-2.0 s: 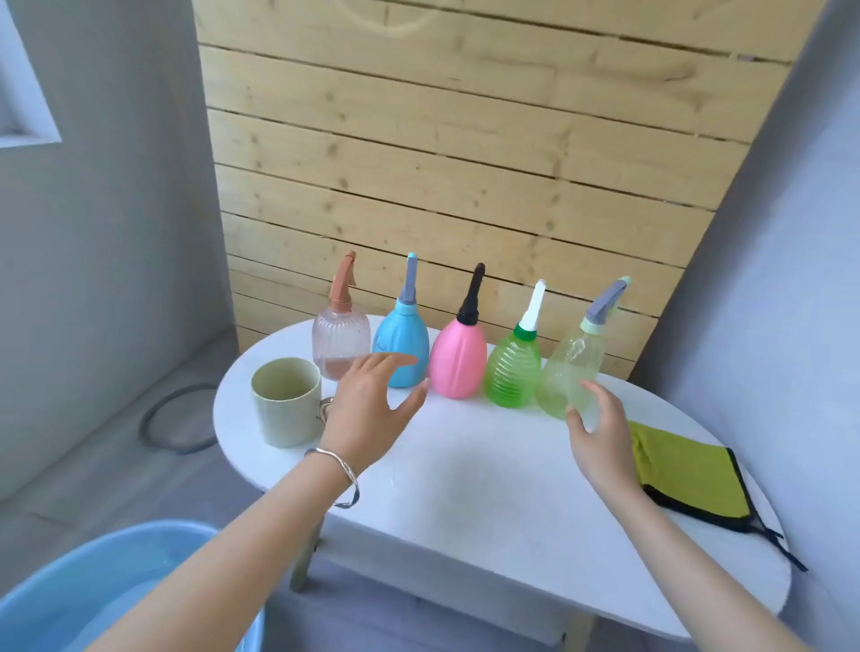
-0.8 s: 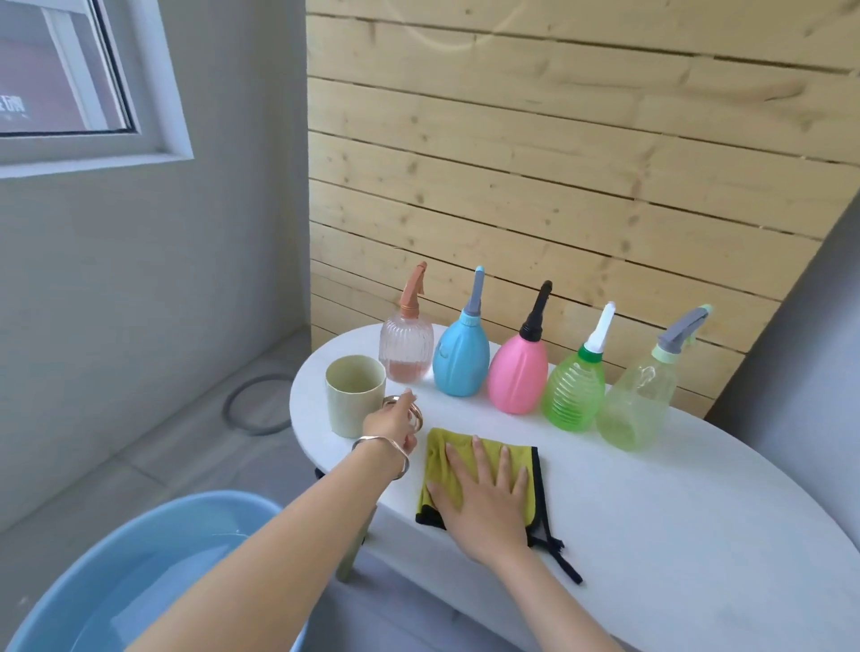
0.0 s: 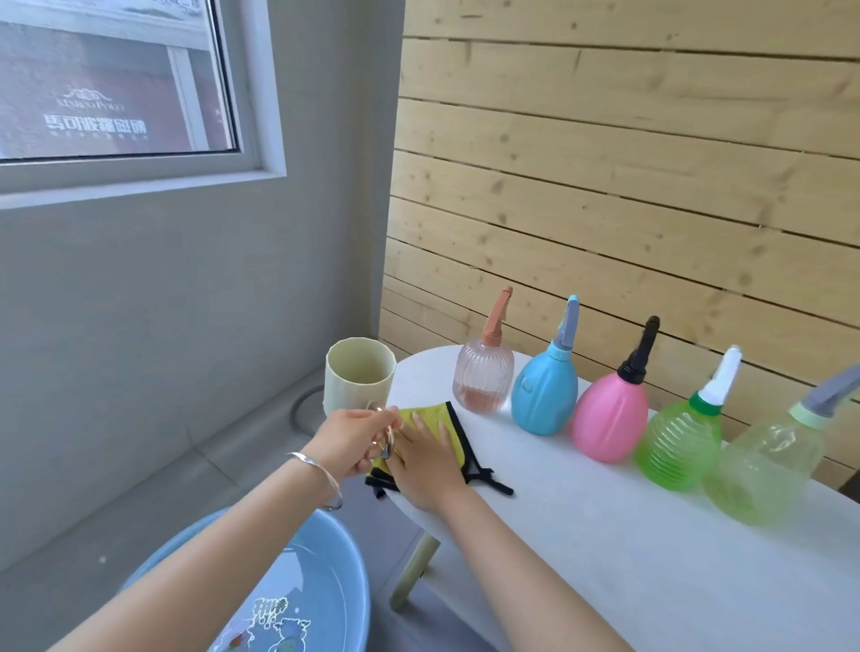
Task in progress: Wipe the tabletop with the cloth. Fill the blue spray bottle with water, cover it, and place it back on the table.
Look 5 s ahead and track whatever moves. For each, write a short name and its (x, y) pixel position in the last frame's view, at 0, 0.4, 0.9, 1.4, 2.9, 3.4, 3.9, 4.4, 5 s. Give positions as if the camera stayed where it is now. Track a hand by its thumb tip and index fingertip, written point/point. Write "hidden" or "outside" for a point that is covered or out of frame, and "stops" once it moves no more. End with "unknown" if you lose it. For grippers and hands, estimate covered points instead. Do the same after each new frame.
yellow-green cloth with black trim: (421, 441) (535, 509) (589, 527) (733, 598) outside stops
pale green mug with metal ring handle: (359, 378) (420, 411) (432, 418) (424, 419) stops
blue spray bottle body: (544, 393) (544, 393) (544, 393) (544, 393) (537, 387) (602, 410) (585, 441) (558, 466) (520, 494)
blue and grey trigger spray head: (567, 324) (567, 324) (567, 324) (567, 324) (559, 315) (661, 294) (629, 281) (684, 311) (797, 246)
left hand: (395, 409)/(398, 428) (460, 437)/(464, 455) (480, 436)/(488, 454) (555, 487)/(542, 499) (553, 409)/(510, 364) (653, 435)/(587, 361) (642, 445)/(614, 430) (550, 466)/(583, 449) (553, 514)/(529, 456)
right hand: (389, 446)/(381, 412) (491, 516)/(492, 466) (535, 519)/(544, 474) (649, 571)/(657, 524) (532, 342)/(543, 341) (622, 329)/(604, 328) (631, 326)/(587, 329) (623, 342)/(591, 329) (731, 268)/(742, 254)

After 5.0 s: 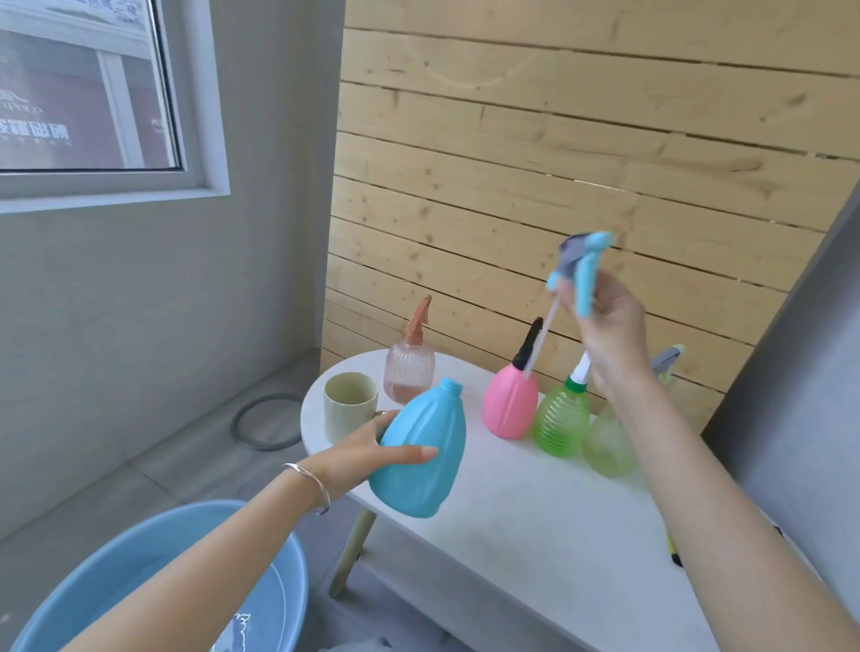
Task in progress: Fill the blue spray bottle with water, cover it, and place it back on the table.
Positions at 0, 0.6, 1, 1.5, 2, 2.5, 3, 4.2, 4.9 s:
pale green mug with metal ring handle: (349, 405) (349, 405) (349, 405) (348, 408) (158, 507) (201, 587) (178, 614) (180, 576) (162, 577)
blue spray bottle body: (421, 450) (401, 470) (382, 465) (216, 491) (40, 555) (85, 606) (56, 631) (129, 638) (128, 642)
blue and grey trigger spray head: (579, 262) (472, 470) (466, 473) (474, 474) hidden hidden hidden hidden hidden
left hand: (436, 455)/(431, 424) (419, 477)/(409, 438) (399, 474)/(388, 433) (228, 502)/(230, 451) (42, 543)/(36, 525) (101, 599)/(74, 579) (71, 622)/(46, 604) outside/(125, 610) outside/(125, 611)
right hand: (553, 277)/(560, 268) (486, 475)/(487, 457) (463, 450)/(468, 429) (384, 411)/(381, 434) (199, 472)/(221, 494) (213, 577)/(232, 585) (178, 619)/(197, 623) (229, 535)/(252, 547) (207, 536)/(227, 551)

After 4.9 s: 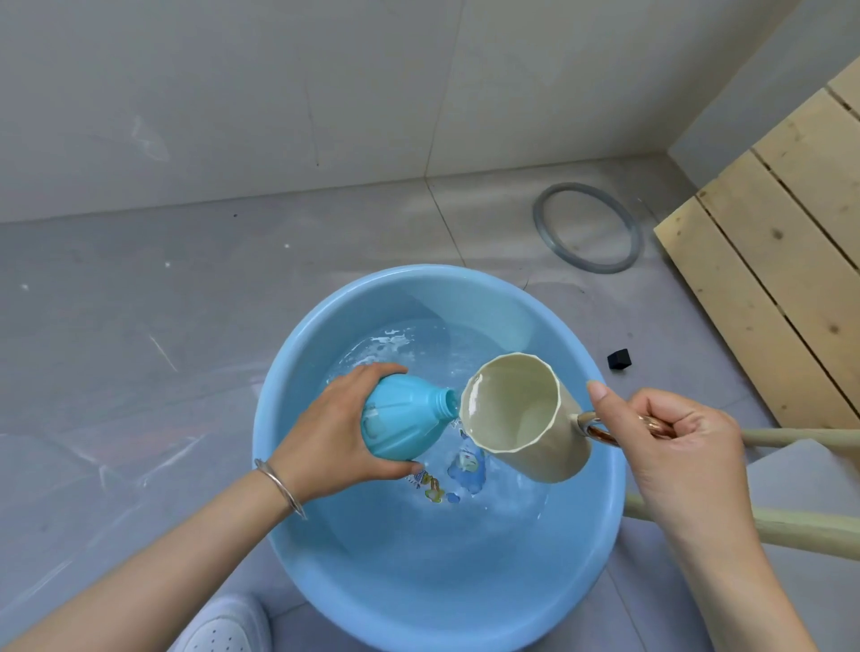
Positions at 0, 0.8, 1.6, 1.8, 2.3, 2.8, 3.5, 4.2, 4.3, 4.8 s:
pale green mug with metal ring handle: (524, 417) (532, 410) (533, 403) (530, 401) (528, 392) (529, 384) (530, 354) (492, 429) (492, 427) (422, 435)
blue spray bottle body: (404, 417) (403, 418) (406, 419) (409, 421) (412, 424) (412, 424) (409, 420) (384, 417) (379, 414) (352, 371)
left hand: (425, 472)/(411, 374) (421, 472)/(405, 373) (423, 472)/(408, 379) (427, 475)/(411, 381) (429, 475)/(414, 384) (428, 475)/(411, 382) (430, 471)/(409, 381) (411, 468)/(387, 382) (407, 464)/(383, 378) (396, 420)/(358, 338)
right hand: (591, 382)/(645, 455) (596, 373)/(619, 435) (582, 378)/(623, 436) (569, 375)/(623, 434) (572, 375)/(611, 429) (561, 372)/(612, 432) (541, 379)/(582, 441) (510, 417)/(532, 444) (498, 423)/(516, 445) (414, 459)/(428, 479)

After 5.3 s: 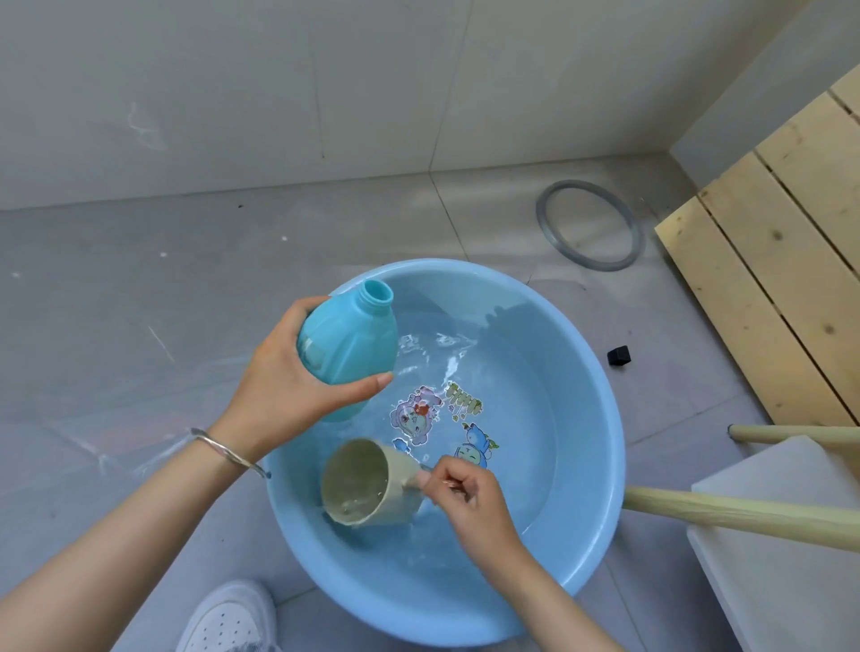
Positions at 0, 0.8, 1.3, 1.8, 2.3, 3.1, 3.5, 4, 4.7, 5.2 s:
pale green mug with metal ring handle: (371, 483) (519, 405) (519, 412) (524, 410) (528, 407) (546, 400) (552, 398) (561, 392) (502, 419) (489, 412)
blue spray bottle body: (348, 345) (398, 398) (403, 404) (404, 409) (405, 412) (404, 418) (402, 423) (402, 426) (379, 393) (357, 336)
left hand: (390, 382)/(348, 307) (427, 451)/(406, 359) (423, 459)/(408, 363) (422, 465)/(410, 368) (422, 467)/(409, 370) (420, 470)/(406, 381) (421, 474)/(408, 387) (421, 478)/(406, 389) (412, 423)/(387, 351) (374, 368)/(370, 314)
right hand: (414, 475)/(438, 501) (711, 385)/(627, 447) (689, 348)/(632, 435) (625, 342)/(618, 421) (608, 343)/(611, 395) (631, 331)/(707, 419) (626, 333)/(697, 414) (612, 329)/(691, 420) (555, 383)/(582, 431) (475, 442)/(485, 452)

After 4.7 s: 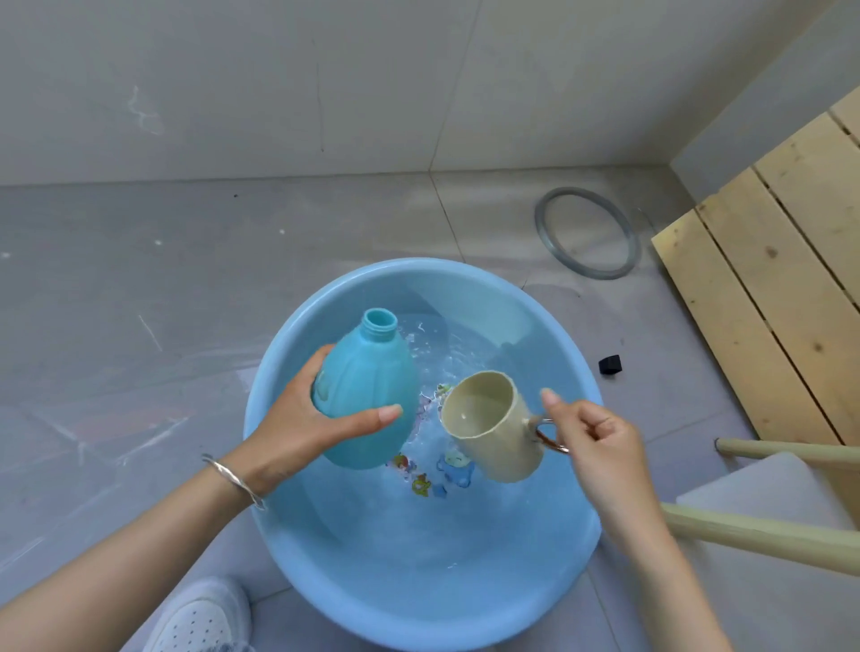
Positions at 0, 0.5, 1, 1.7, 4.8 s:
pale green mug with metal ring handle: (490, 425) (478, 417) (358, 469) (496, 383) hidden
blue spray bottle body: (365, 393) (345, 334) (355, 336) (367, 328) hidden
left hand: (397, 425)/(376, 350) (359, 367)/(361, 312) (375, 357)/(373, 312) (401, 374)/(379, 308) unknown
right hand: (545, 391)/(570, 440) (463, 446)/(471, 457) (390, 473)/(409, 494) (584, 410)/(587, 444) unknown

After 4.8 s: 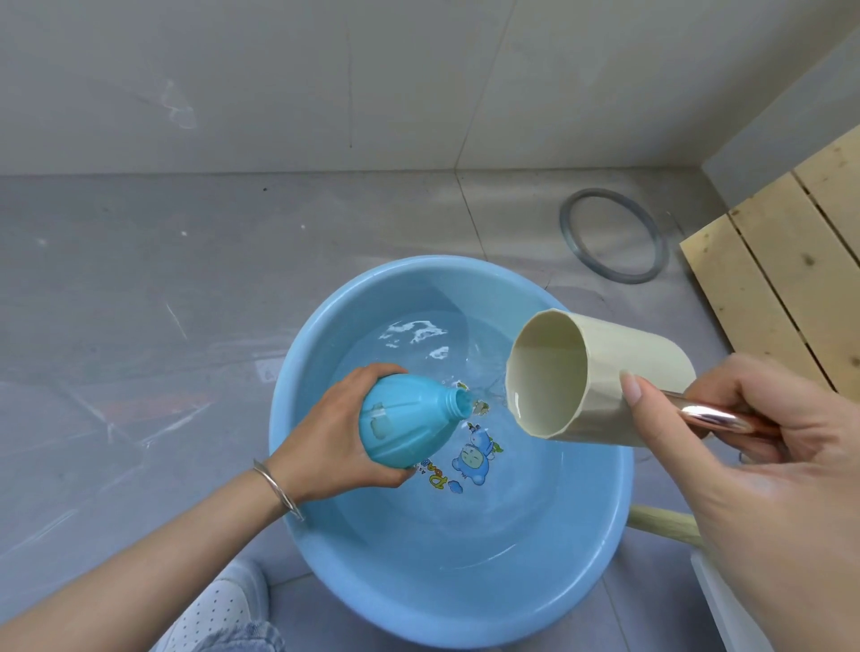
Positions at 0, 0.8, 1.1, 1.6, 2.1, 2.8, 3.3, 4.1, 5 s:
pale green mug with metal ring handle: hidden hidden (562, 391) (605, 382) hidden hidden hidden hidden hidden
blue spray bottle body: hidden hidden (404, 415) (411, 400) (509, 303) hidden hidden hidden hidden

